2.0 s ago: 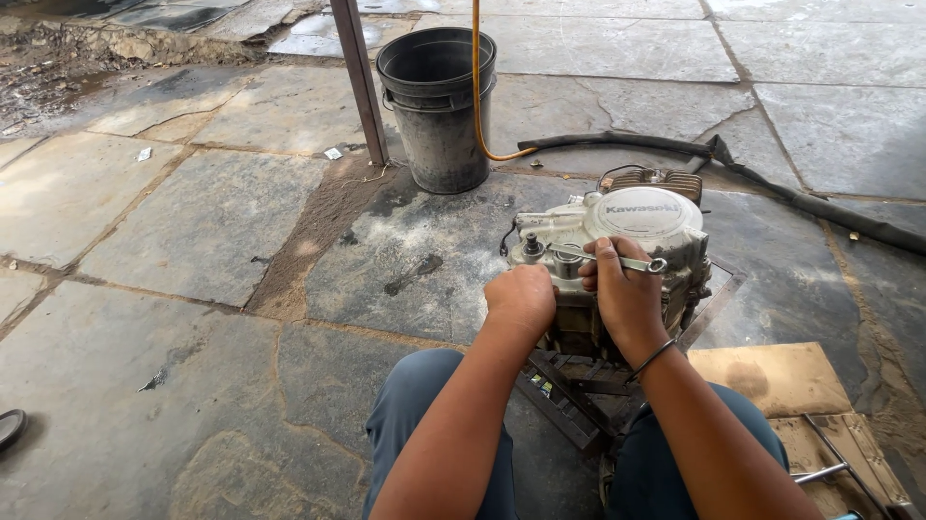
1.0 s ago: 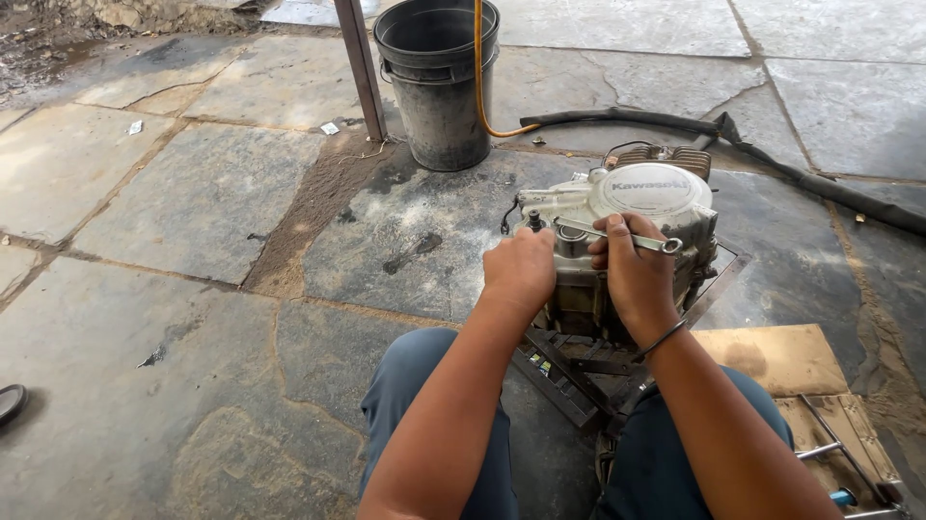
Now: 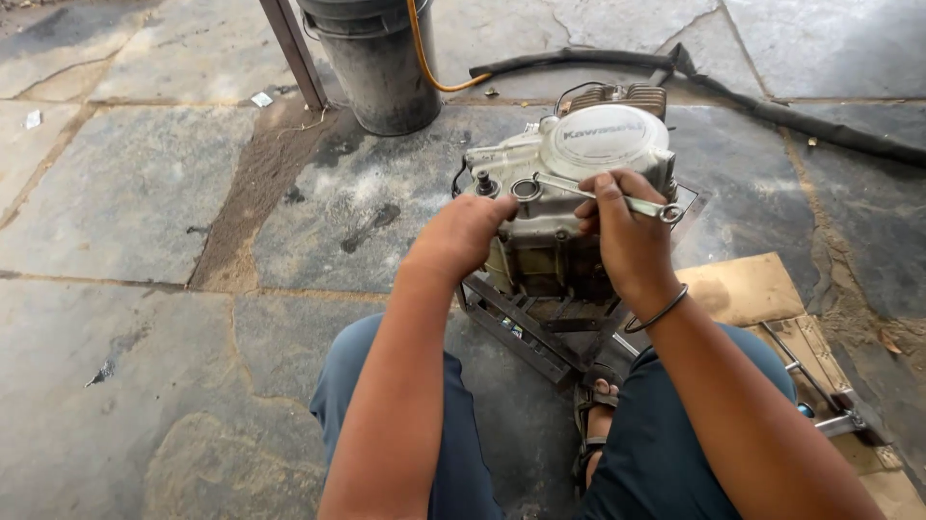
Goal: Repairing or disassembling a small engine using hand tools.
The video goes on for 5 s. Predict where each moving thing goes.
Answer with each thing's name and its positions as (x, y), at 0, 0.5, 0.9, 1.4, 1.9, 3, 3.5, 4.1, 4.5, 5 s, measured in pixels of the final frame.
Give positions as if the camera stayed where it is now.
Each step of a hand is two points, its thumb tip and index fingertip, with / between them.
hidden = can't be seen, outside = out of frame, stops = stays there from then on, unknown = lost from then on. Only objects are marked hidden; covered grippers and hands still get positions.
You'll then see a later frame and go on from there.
silver double-ended ring spanner: (606, 198) (607, 201) (595, 209) (461, 361) (599, 234) (477, 306) (616, 217) (563, 248) (514, 287) (468, 298)
left hand: (481, 228)/(510, 214) (498, 228)/(499, 212) (501, 227)/(494, 227) (490, 243)/(480, 238) (485, 200)/(474, 203) (465, 261)/(494, 231) (493, 263)/(501, 237) (492, 269)/(498, 226) (490, 269)/(502, 224) (480, 256)/(504, 232)
right hand: (603, 175)/(583, 188) (641, 173)/(611, 192) (615, 182)/(591, 201) (440, 337)/(455, 345) (598, 203)/(575, 225) (433, 325)/(459, 311) (621, 197)/(590, 210) (564, 235)/(541, 248) (481, 300)/(506, 303) (464, 333)/(449, 306)

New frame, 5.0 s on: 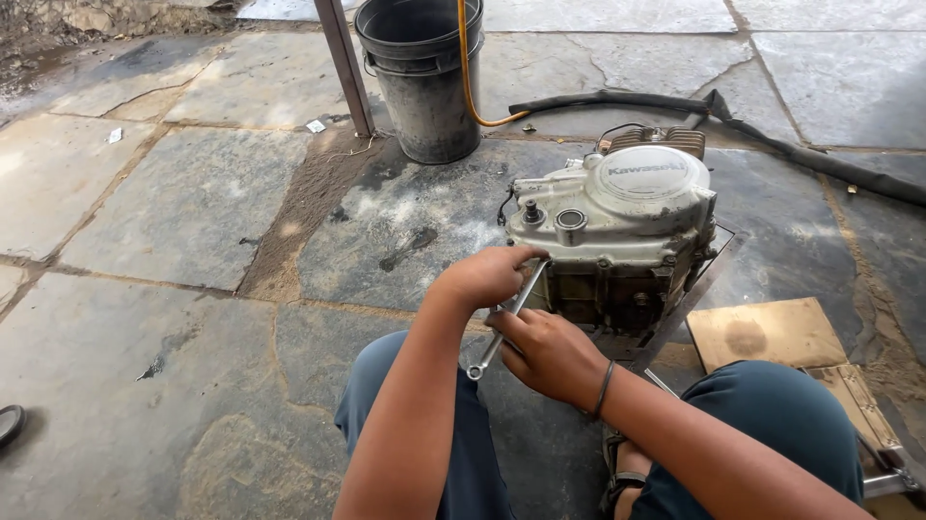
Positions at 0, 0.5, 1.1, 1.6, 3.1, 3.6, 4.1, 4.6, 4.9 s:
silver double-ended ring spanner: (509, 315) (470, 255) (473, 234) (462, 225) (621, 301) (496, 314) (474, 237) (515, 253) (555, 288)
left hand: (522, 275)/(546, 253) (516, 257)/(524, 255) (501, 242)/(507, 249) (495, 225)/(482, 225) (545, 253)/(536, 259) (538, 283)/(519, 285) (525, 239)/(527, 240) (517, 223)/(518, 210) (535, 233)/(544, 229)
right hand: (505, 348)/(491, 321) (497, 360)/(495, 318) (519, 351)/(523, 332) (529, 359)/(538, 349) (633, 306)/(623, 300) (486, 306)/(479, 306) (507, 315)/(500, 307) (549, 302)/(537, 268) (555, 311)/(550, 296)

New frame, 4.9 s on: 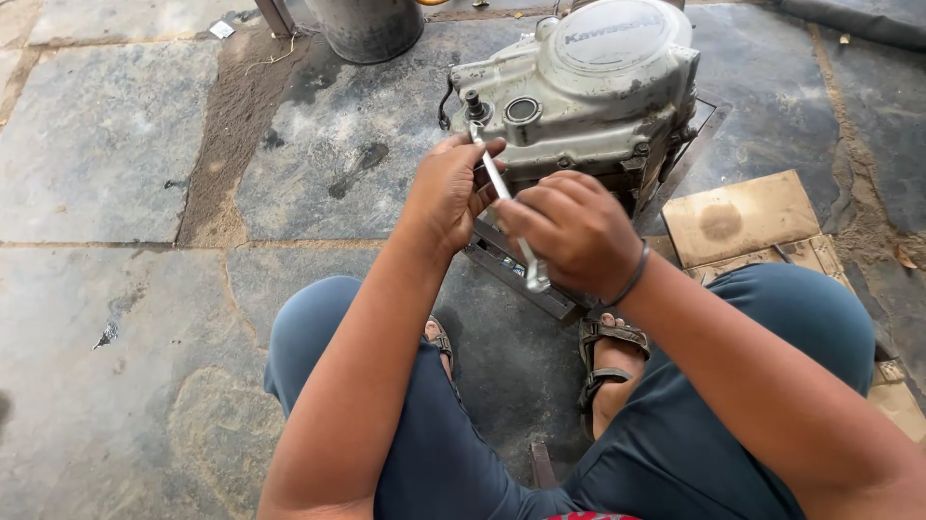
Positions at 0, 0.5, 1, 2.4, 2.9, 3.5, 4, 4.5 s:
silver double-ended ring spanner: (506, 202) (613, 152) (603, 156) (601, 148) (578, 172) (621, 157) (625, 156) (628, 159)
left hand: (482, 140)/(493, 134) (489, 148)/(487, 146) (477, 173)/(487, 164) (480, 175)/(485, 160) (519, 185)/(525, 186) (527, 176)/(515, 196) (526, 177)/(511, 189) (516, 181)/(503, 194)
right hand: (504, 230)/(497, 212) (639, 145)/(628, 142) (631, 149)/(617, 147) (662, 103)/(631, 142) unknown

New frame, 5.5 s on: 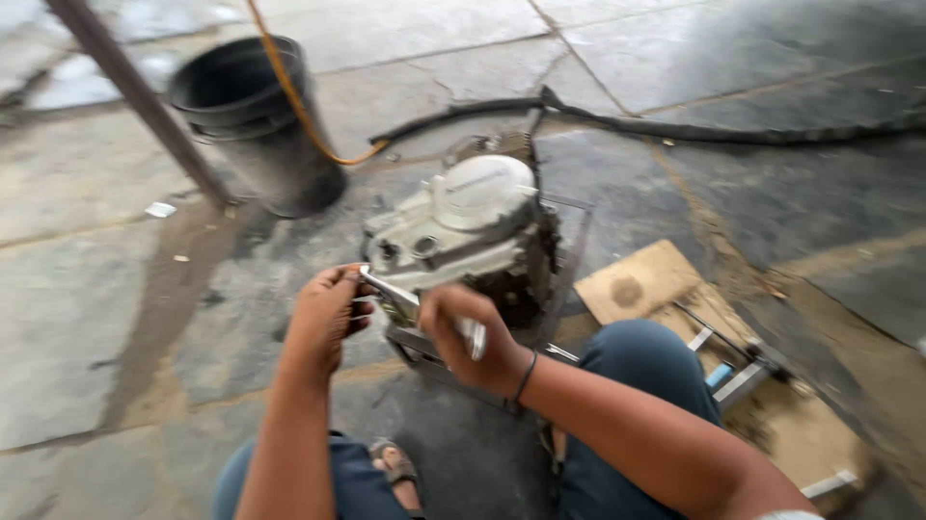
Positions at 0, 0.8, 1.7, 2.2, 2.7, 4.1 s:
silver double-ended ring spanner: (420, 305) (467, 242) (474, 247) (405, 343) (472, 248) (473, 243)
left hand: (360, 269)/(373, 271) (398, 272)/(393, 275) (405, 275)/(395, 282) (399, 258)/(402, 269) (388, 262)/(397, 267) (403, 279)/(398, 293)
right hand: (431, 308)/(430, 303) (499, 209)/(479, 233) (500, 227)/(491, 236) (392, 419)/(408, 401) (504, 225)/(495, 235) (514, 205)/(508, 221)

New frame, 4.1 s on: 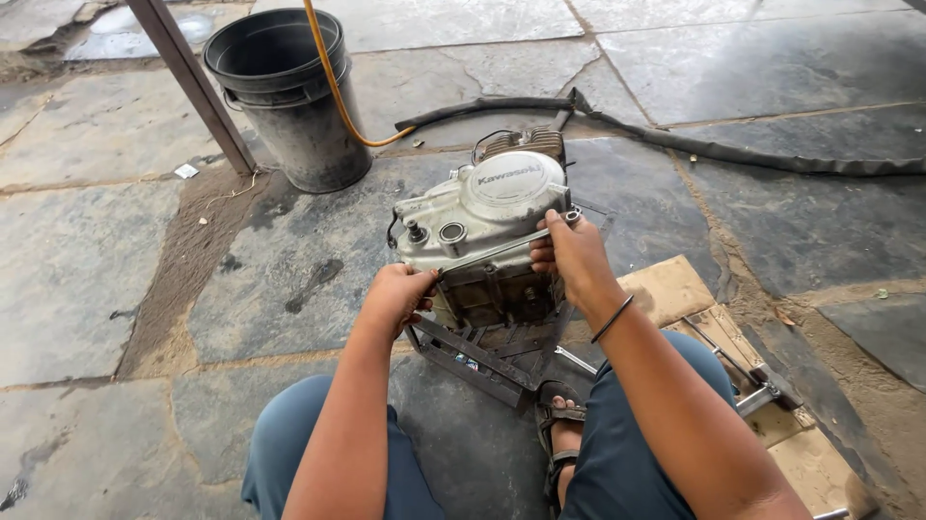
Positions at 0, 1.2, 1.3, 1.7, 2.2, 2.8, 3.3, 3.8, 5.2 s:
silver double-ended ring spanner: (506, 246) (409, 353) (408, 354) (407, 321) (364, 313) (346, 287) (424, 321) (512, 266) (501, 273)
left hand: (436, 272)/(430, 285) (444, 278)/(433, 286) (446, 280)/(432, 286) (433, 279)/(426, 280) (420, 286)/(433, 267) (400, 255)/(422, 233) (382, 252)/(394, 247) (427, 269)/(421, 277) (428, 273)/(430, 284)
right hand: (551, 213)/(543, 228) (408, 399)/(399, 369) (408, 402)/(398, 369) (417, 406)/(407, 373) (434, 403)/(415, 368) (431, 391)/(414, 371) (437, 359)/(427, 330) (566, 233)/(534, 257) (517, 259)/(511, 273)

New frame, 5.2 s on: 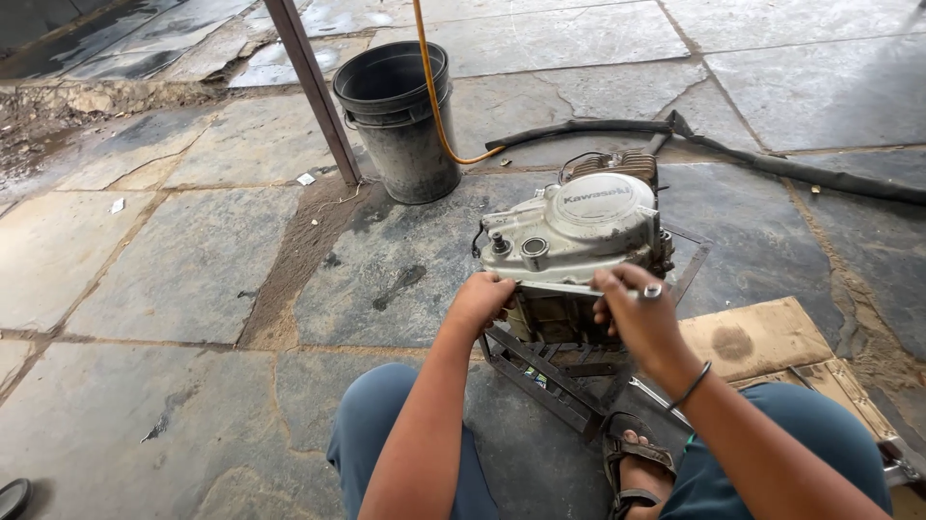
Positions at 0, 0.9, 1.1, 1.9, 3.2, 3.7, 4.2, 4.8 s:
silver double-ended ring spanner: (583, 290) (487, 351) (491, 343) (504, 344) (506, 341) (582, 289) (582, 288) (590, 288)
left hand: (510, 284)/(511, 294) (518, 298)/(508, 298) (515, 300)/(506, 304) (508, 302)/(508, 297) (502, 272)/(505, 273) (506, 276)/(504, 288) (508, 280)/(506, 301) (517, 281)/(509, 293)
right hand: (602, 278)/(595, 292) (492, 378)/(503, 324) (493, 380)/(504, 322) (508, 368)/(517, 323) (502, 369)/(505, 331) (597, 278)/(579, 286) (595, 271)/(581, 282) (609, 278)/(603, 283)

